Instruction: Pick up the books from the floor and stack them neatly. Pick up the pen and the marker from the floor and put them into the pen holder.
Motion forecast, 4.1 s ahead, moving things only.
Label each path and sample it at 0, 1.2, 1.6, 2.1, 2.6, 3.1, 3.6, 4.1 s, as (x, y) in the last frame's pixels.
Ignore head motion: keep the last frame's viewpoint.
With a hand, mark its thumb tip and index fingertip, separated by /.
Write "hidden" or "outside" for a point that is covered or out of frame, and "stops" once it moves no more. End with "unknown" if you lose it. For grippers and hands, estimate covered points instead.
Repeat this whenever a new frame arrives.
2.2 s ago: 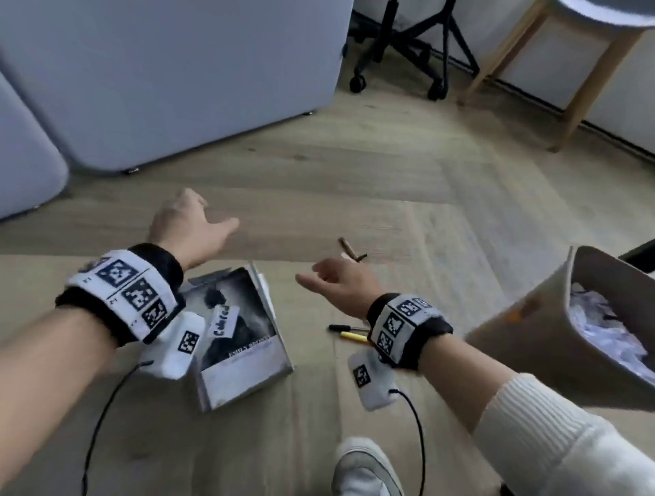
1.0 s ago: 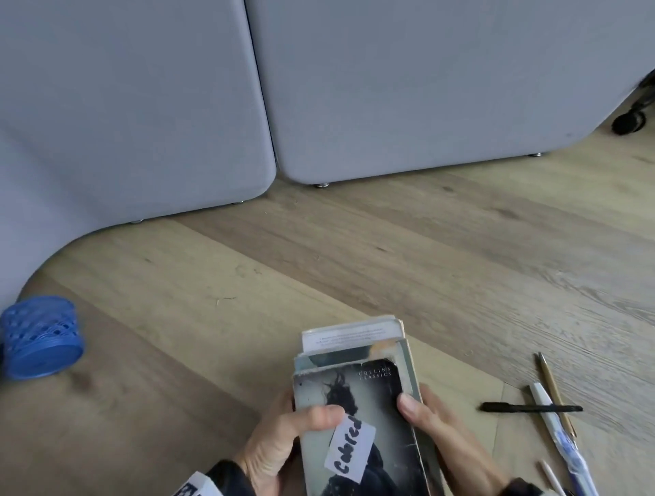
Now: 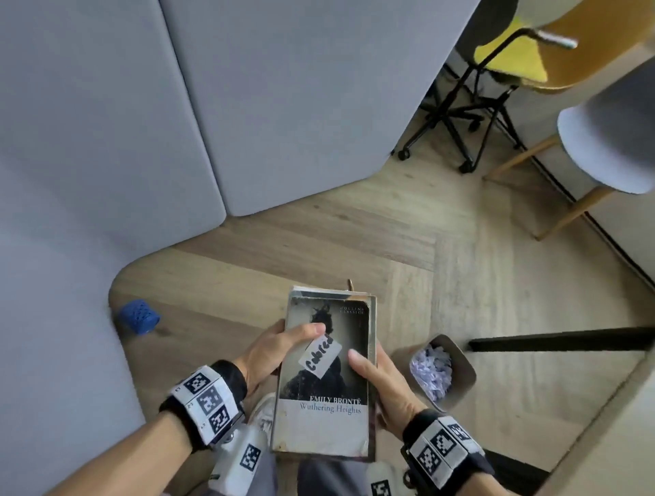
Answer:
stack of books: (327, 373) outside outside outside outside outside hidden hidden
left hand: (327, 329)/(331, 339) outside outside outside outside outside (202, 401)/(190, 412) (156, 330)/(141, 337)
right hand: (342, 353)/(344, 330) outside outside outside outside outside (324, 391)/(328, 377) (261, 321)/(262, 316)

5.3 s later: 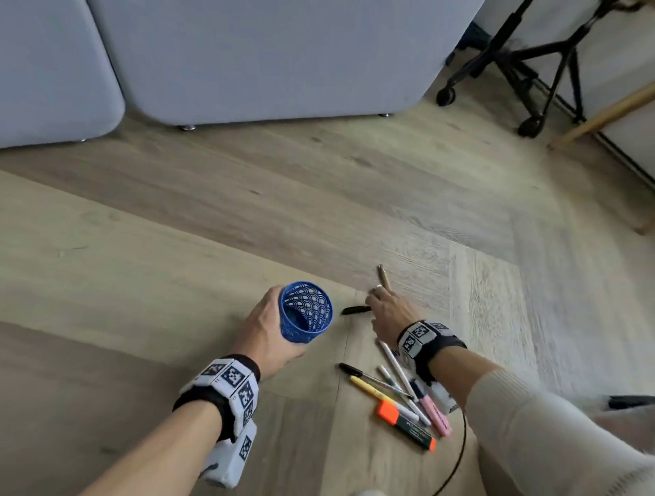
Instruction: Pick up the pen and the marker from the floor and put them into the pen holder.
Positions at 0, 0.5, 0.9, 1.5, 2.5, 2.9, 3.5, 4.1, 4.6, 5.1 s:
blue mesh pen holder: (304, 312) (339, 320) (334, 319) (358, 322) (351, 323) (358, 323) (355, 322) stops
black pen: (360, 309) (369, 331) (349, 307) (373, 315) (369, 316) (376, 316) (368, 312) (366, 297) stops
slim pen with black cap: (370, 379) (370, 379) (370, 378) (383, 317) (375, 318) (382, 318) (375, 313) (374, 297) stops
clear ballpoint pen: hidden hidden hidden (428, 384) (424, 344) (410, 329) (379, 321) stops
pink highlighter: (431, 408) (431, 408) (431, 408) (431, 408) (431, 408) (431, 408) (440, 413) (354, 322) stops
white pen with gray cap: (403, 395) (403, 395) (403, 395) (403, 395) (403, 395) (403, 395) (403, 395) (403, 395) (421, 388) (422, 456)
left hand: (311, 345)/(295, 292) (333, 351)/(329, 301) (338, 355)/(320, 301) (356, 356)/(346, 304) (354, 357)/(336, 307) (358, 358)/(343, 309) (358, 358)/(338, 309) stops
right hand: (379, 315)/(367, 303) (368, 331)/(362, 305) (385, 387)/(388, 382) (429, 350)/(429, 349) (431, 362)/(442, 347) (432, 325)/(428, 334) (429, 401)/(443, 402) (407, 356)/(419, 368) (432, 379)/(436, 381) (377, 369)/(391, 343)

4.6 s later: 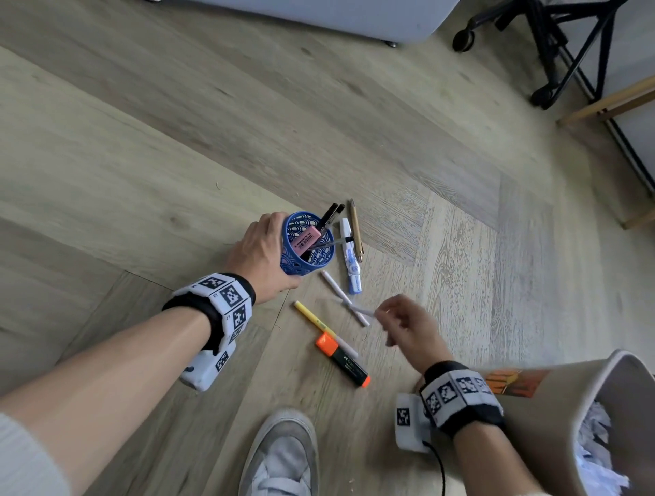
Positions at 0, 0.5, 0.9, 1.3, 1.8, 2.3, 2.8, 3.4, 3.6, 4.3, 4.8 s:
blue mesh pen holder: (307, 243) (306, 242) (304, 242) (301, 245) (305, 256) (296, 251) (286, 241) (293, 249) (300, 246) (308, 234) (303, 222)
black pen: (325, 216) (324, 215) (323, 214) (322, 216) (323, 218) (325, 220) (314, 212) (324, 214) (327, 215) (325, 212) (318, 201)
slim pen with black cap: (334, 217) (331, 216) (330, 215) (329, 216) (330, 219) (331, 221) (320, 213) (330, 216) (333, 217) (331, 213) (324, 202)
clear ballpoint pen: (331, 243) (330, 242) (330, 240) (329, 242) (331, 256) (331, 249) (324, 239) (326, 240) (327, 240) (330, 242) (327, 230)
pink highlighter: (305, 240) (304, 240) (303, 239) (302, 240) (307, 252) (302, 241) (290, 232) (294, 248) (297, 243) (306, 224) (300, 213)
long white pen: (345, 298) (345, 298) (354, 288) (335, 320) (354, 214) (306, 244) (298, 234) (304, 243) (307, 240) (313, 228) (307, 216)
white pen with gray cap: (358, 309) (320, 341) (320, 341) (308, 360) (333, 218) (285, 236) (278, 225) (293, 232) (298, 235) (311, 203) (304, 187)
yellow pen: (325, 328) (325, 328) (325, 328) (325, 328) (325, 328) (325, 328) (327, 294) (302, 229) (298, 221) (301, 205) (294, 194)
orange and black highlighter: (343, 360) (343, 360) (343, 360) (343, 360) (343, 360) (343, 360) (351, 315) (334, 236) (329, 238) (291, 236) (285, 226)
white and blue marker: (350, 256) (350, 256) (350, 256) (350, 256) (350, 256) (350, 256) (350, 256) (351, 262) (351, 264) (351, 269) (360, 192)
left hand: (303, 280)/(290, 223) (303, 279)/(289, 224) (302, 277)/(288, 224) (301, 279)/(289, 225) (301, 290)/(295, 235) (300, 287)/(289, 229) (293, 278)/(278, 220) (296, 280)/(287, 230) (299, 281)/(290, 228) (306, 279)/(289, 225) (304, 267)/(285, 212)
right hand: (378, 313)/(382, 316) (323, 298)/(344, 276) (354, 295)/(357, 302) (324, 328)/(338, 342) (361, 187)/(339, 208) (303, 384)/(325, 341) (344, 315)/(349, 313) (318, 234)/(327, 227) (334, 246)/(335, 241) (365, 278)/(369, 280) (383, 232)/(376, 229)

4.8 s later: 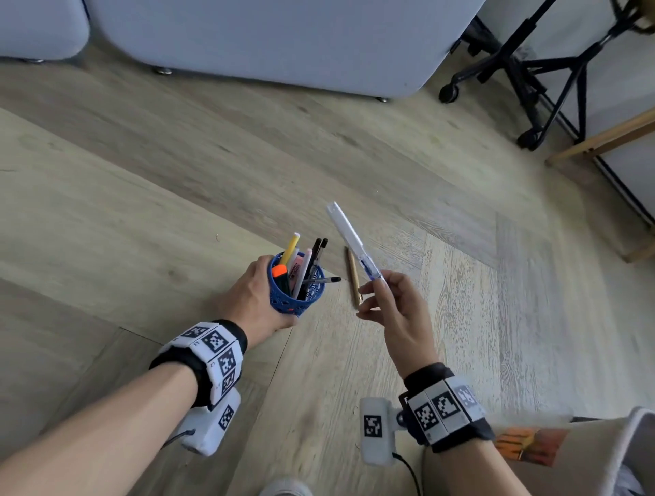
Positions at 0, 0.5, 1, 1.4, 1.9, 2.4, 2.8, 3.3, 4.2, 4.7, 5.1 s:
blue mesh pen holder: (296, 285) (270, 306) (270, 306) (270, 306) (270, 306) (273, 293) (269, 309) (178, 286) hidden hidden hidden
black pen: (313, 255) (305, 264) (305, 264) (305, 264) (301, 269) (298, 273) (280, 255) (295, 138) hidden hidden hidden
slim pen with black cap: (319, 255) (315, 265) (315, 265) (315, 265) (315, 265) (314, 266) (287, 250) (305, 138) hidden hidden hidden
clear ballpoint pen: (323, 280) (307, 290) (286, 303) (286, 303) (286, 303) hidden hidden hidden hidden hidden hidden
pink highlighter: (297, 265) hidden hidden hidden (282, 281) (288, 277) hidden hidden hidden hidden hidden
long white pen: (302, 273) (289, 281) (270, 293) (270, 293) (270, 293) hidden hidden hidden hidden hidden hidden
yellow pen: (290, 250) (290, 258) (290, 258) (290, 258) (289, 259) (288, 259) (266, 250) (215, 225) hidden hidden hidden
orange and black highlighter: (281, 279) (274, 279) (265, 278) (267, 280) (268, 282) (270, 284) (253, 268) (217, 248) outside hidden hidden
white and blue marker: (355, 243) (316, 271) (295, 265) (299, 279) (313, 274) (301, 292) (290, 262) (232, 266) outside hidden hidden
wooden pen: (353, 277) (353, 277) (353, 277) (353, 277) (353, 277) (353, 277) (353, 277) (281, 225) hidden hidden hidden
left hand: (301, 320)/(282, 263) (328, 313)/(294, 236) (306, 276)/(276, 236) (272, 242)/(279, 273) (295, 242)/(295, 265) (298, 322)/(284, 263) (291, 298)/(265, 278) (222, 298)/(206, 240) outside unknown
right hand: (379, 283)/(372, 280) (346, 289)/(338, 284) (331, 284)/(317, 272) (304, 292)/(300, 272) (317, 279)/(316, 273) (303, 291)/(307, 290) (351, 289)/(365, 284) (325, 233)/(317, 236) outside unknown

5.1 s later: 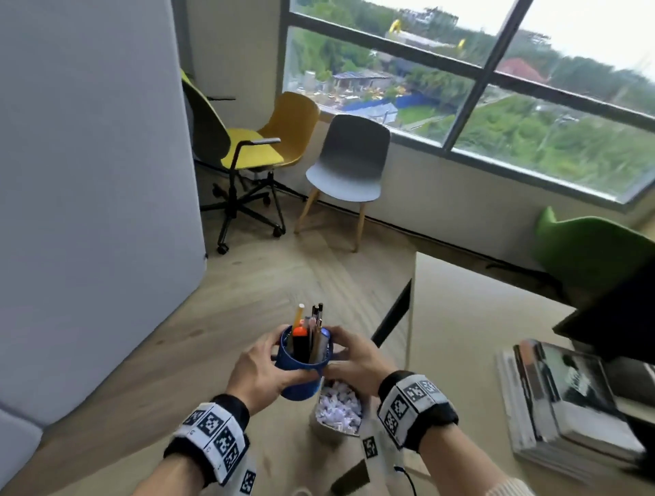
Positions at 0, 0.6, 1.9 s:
blue mesh pen holder: (304, 363) (564, 378) (611, 376)
black pen: (314, 313) (575, 332) (591, 354)
slim pen with black cap: (320, 313) (582, 335) (599, 356)
long white pen: (312, 329) (583, 345) hidden
yellow pen: (299, 316) (560, 327) (608, 375)
orange and black highlighter: (300, 342) (547, 348) (606, 382)
white and blue marker: (322, 342) (584, 365) (620, 367)
wooden pen: (316, 334) (614, 355) hidden
left hand: (321, 378)/(307, 331) (583, 397)/(559, 345) (579, 371)/(577, 361)
right hand: (318, 371)/(315, 336) (577, 387)/(583, 351) (604, 394)/(622, 368)

